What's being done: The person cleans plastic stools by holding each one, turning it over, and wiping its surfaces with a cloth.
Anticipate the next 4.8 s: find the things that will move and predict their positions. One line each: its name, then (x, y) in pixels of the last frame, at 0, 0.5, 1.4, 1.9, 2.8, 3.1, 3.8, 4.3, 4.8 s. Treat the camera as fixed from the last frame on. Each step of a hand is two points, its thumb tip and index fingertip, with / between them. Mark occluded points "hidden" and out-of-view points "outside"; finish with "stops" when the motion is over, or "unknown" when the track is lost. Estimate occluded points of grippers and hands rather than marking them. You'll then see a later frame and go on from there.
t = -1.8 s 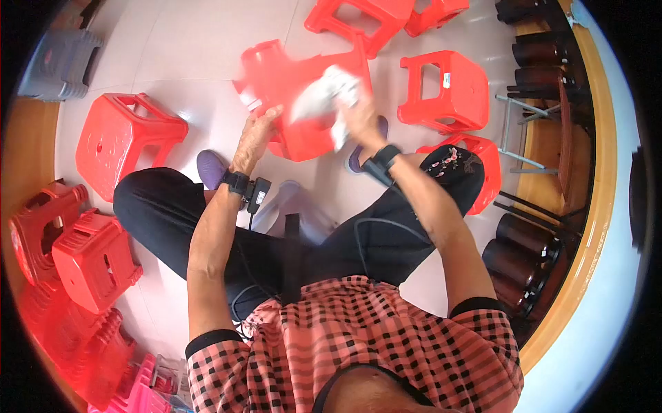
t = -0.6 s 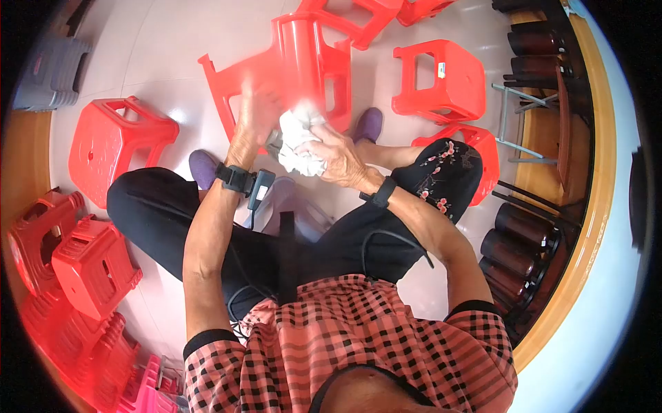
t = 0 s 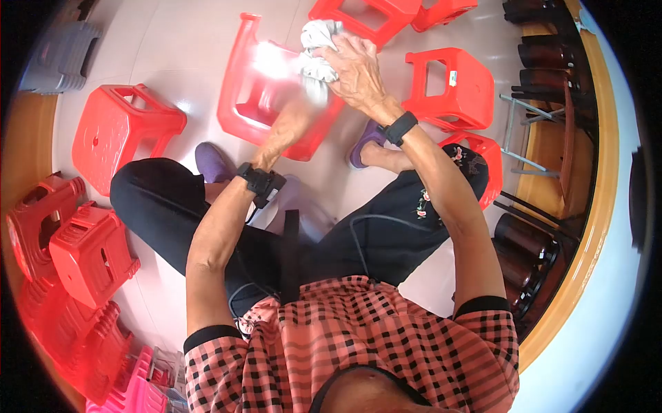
white cleaning cloth: (319, 57) (346, 97) (259, 115) (289, 125) (338, 131) (354, 115) (322, 115) (356, 83) (306, 81)
red plastic stool: (281, 91) (302, 95) (325, 99) (327, 98) (334, 112) (311, 87) (295, 84) (304, 109) (315, 136)
left hand: (312, 112)/(317, 99) (263, 89)/(240, 69) (233, 101)/(254, 98) (253, 101)/(262, 106) (282, 96)/(285, 105) (288, 96)/(284, 111) (290, 128)/(290, 127) (332, 160)/(320, 157) (343, 186)/(335, 183)
right hand: (326, 71)/(319, 50) (354, 105)/(360, 90) (271, 125)/(261, 120) (281, 116)/(292, 97) (344, 109)/(328, 106) (366, 97)/(357, 91) (319, 136)/(320, 111) (351, 94)/(358, 73) (310, 67)/(311, 47)

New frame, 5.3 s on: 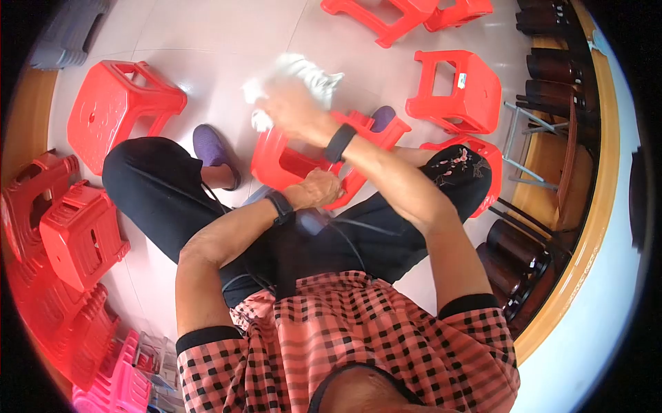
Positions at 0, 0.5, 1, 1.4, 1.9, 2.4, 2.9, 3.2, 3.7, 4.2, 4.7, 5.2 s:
white cleaning cloth: (295, 81) (332, 66) (315, 86) (354, 115) (301, 94) (317, 133) (323, 110) (344, 122) (410, 91) (379, 105) (370, 115) (284, 36)
red plastic stool: (316, 157) (320, 133) (319, 132) (313, 115) (329, 125) (333, 120) (297, 81) (305, 86) (309, 94) (314, 99) (313, 97) (322, 106)
left hand: (341, 195)/(330, 194) (337, 186)/(326, 183) (335, 178)/(322, 176) (333, 173)/(321, 169) (229, 67)/(225, 72) (269, 110)/(270, 118) (234, 76)/(230, 79) (229, 81)/(212, 83) (259, 101)/(244, 82) (275, 107)/(257, 90) (286, 113)/(266, 89) (299, 119)/(278, 91)
right hand: (271, 110)/(261, 102) (353, 86)/(343, 73) (336, 118)/(326, 114) (377, 131)/(366, 119) (276, 130)/(264, 126) (318, 137)/(314, 129) (320, 91)/(320, 90) (350, 100)/(350, 101) (402, 84)/(409, 75) (353, 123)/(364, 103) (370, 116)/(379, 94) (271, 49)/(266, 30)

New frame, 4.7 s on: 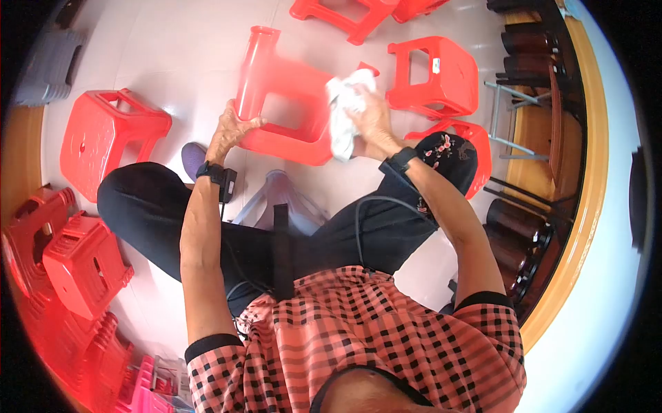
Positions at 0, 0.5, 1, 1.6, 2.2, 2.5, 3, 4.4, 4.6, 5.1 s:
white cleaning cloth: (345, 112) (253, 47) (237, 70) (332, 147) (371, 81) (305, 96) (326, 88) (333, 141) (321, 146) (337, 104)
red plastic stool: (290, 101) (302, 110) (307, 128) (306, 123) (301, 101) (274, 99) (268, 100) (292, 87) (293, 75) (291, 79)
left hand: (265, 121)/(244, 100) (277, 125)/(255, 101) (225, 100)/(248, 103) (248, 104)/(261, 107) (314, 134)/(307, 123) (299, 142)/(289, 131) (305, 146)/(292, 135) (293, 109)/(281, 104) (276, 93)/(274, 94) (219, 68)/(215, 67)
right hand: (346, 112)/(352, 90) (242, 61)/(235, 44) (233, 96)/(228, 94) (343, 158)/(330, 144) (370, 84)/(376, 63) (311, 106)/(300, 89) (325, 117)/(316, 97) (331, 159)/(327, 134) (317, 160)/(315, 123) (310, 82)/(315, 75)

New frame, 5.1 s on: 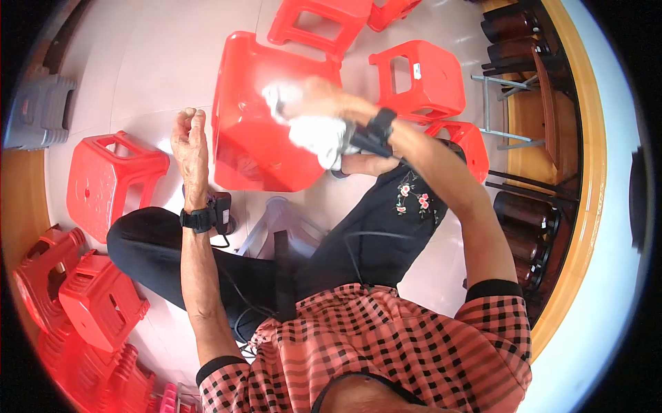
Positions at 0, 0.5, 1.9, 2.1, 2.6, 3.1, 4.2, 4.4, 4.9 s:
white cleaning cloth: (316, 132) (321, 66) (339, 109) (285, 138) (200, 147) (171, 154) (203, 117) (180, 124) (175, 148)
red plastic stool: (271, 112) (280, 86) (351, 48) stops
red plastic stool: (112, 181) (112, 181) (112, 181) (112, 181) (112, 181) (112, 181) (181, 153) stops
left hand: (200, 113)/(198, 112) (207, 115)/(209, 116) (188, 120)/(194, 117) (202, 125)/(207, 121) (181, 151)/(188, 138) (108, 204)/(125, 201) (139, 208)/(155, 196) (145, 203)/(153, 195) (135, 206)/(148, 191)
right hand: (286, 116)/(291, 107) (309, 43)/(317, 36) (341, 97)/(346, 84) (286, 124)/(283, 113) (180, 116)/(175, 131) (163, 122)/(161, 124) (190, 100)/(205, 79) (183, 121)/(184, 98) (186, 152)/(167, 136)

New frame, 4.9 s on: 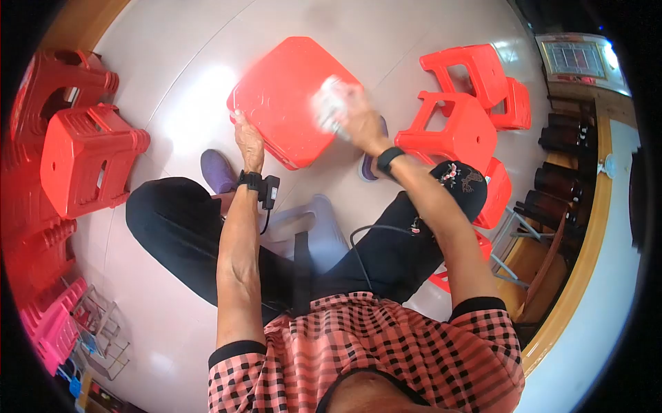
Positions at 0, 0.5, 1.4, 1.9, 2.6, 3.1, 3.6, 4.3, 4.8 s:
white cleaning cloth: (333, 103) (279, 66) (309, 145) (374, 104) (318, 153) (301, 75) (333, 68) (343, 153) (384, 124)
red plastic stool: (294, 101) (299, 101) (305, 105) (322, 96) (293, 90) (274, 88) (260, 99) (265, 122) (311, 109)
left hand: (239, 110)/(256, 108) (233, 120)/(253, 116) (253, 131)/(269, 121) (318, 112)/(318, 112) (271, 68)/(283, 67) (234, 58)/(260, 56) (215, 55)/(249, 58) (222, 71)/(253, 78) (250, 65)/(278, 72)
right hand: (337, 114)/(336, 89) (248, 72)/(248, 51) (314, 158)/(315, 134) (379, 105)/(394, 93) (323, 171)/(323, 150) (311, 88)/(314, 54) (340, 79)/(348, 50) (351, 157)/(340, 145) (391, 100)/(389, 92)

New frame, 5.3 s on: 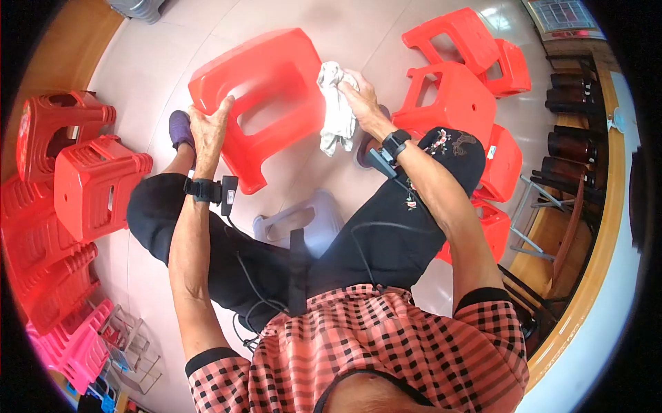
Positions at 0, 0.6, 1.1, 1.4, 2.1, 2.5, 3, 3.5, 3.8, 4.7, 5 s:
white cleaning cloth: (335, 105) (322, 97) (316, 88) (253, 148) (344, 116) (311, 115) (278, 70) (291, 183) (296, 60) (366, 151) (306, 153)
red plastic stool: (259, 103) (260, 105) (257, 110) (279, 99) (280, 116) (287, 115) (293, 135) (292, 125) (302, 137) stops
left hand: (231, 97)/(211, 101) (229, 99)/(209, 97) (227, 103)/(211, 100) (234, 105)/(213, 100) (227, 107)/(216, 100) (269, 106)/(267, 105) (241, 116)/(264, 124) (251, 110)/(260, 126) (262, 115)/(266, 121) (257, 120)/(259, 128) (257, 119)/(261, 127)
right hand: (339, 82)/(341, 71) (326, 100)/(321, 77) (312, 105)/(322, 84) (254, 161)/(249, 146) (339, 85)/(333, 84) (305, 93)/(320, 77) (279, 77)/(276, 55) (305, 192)/(283, 175) (307, 75)/(304, 48) (367, 143)/(374, 139) (310, 142)/(315, 127)

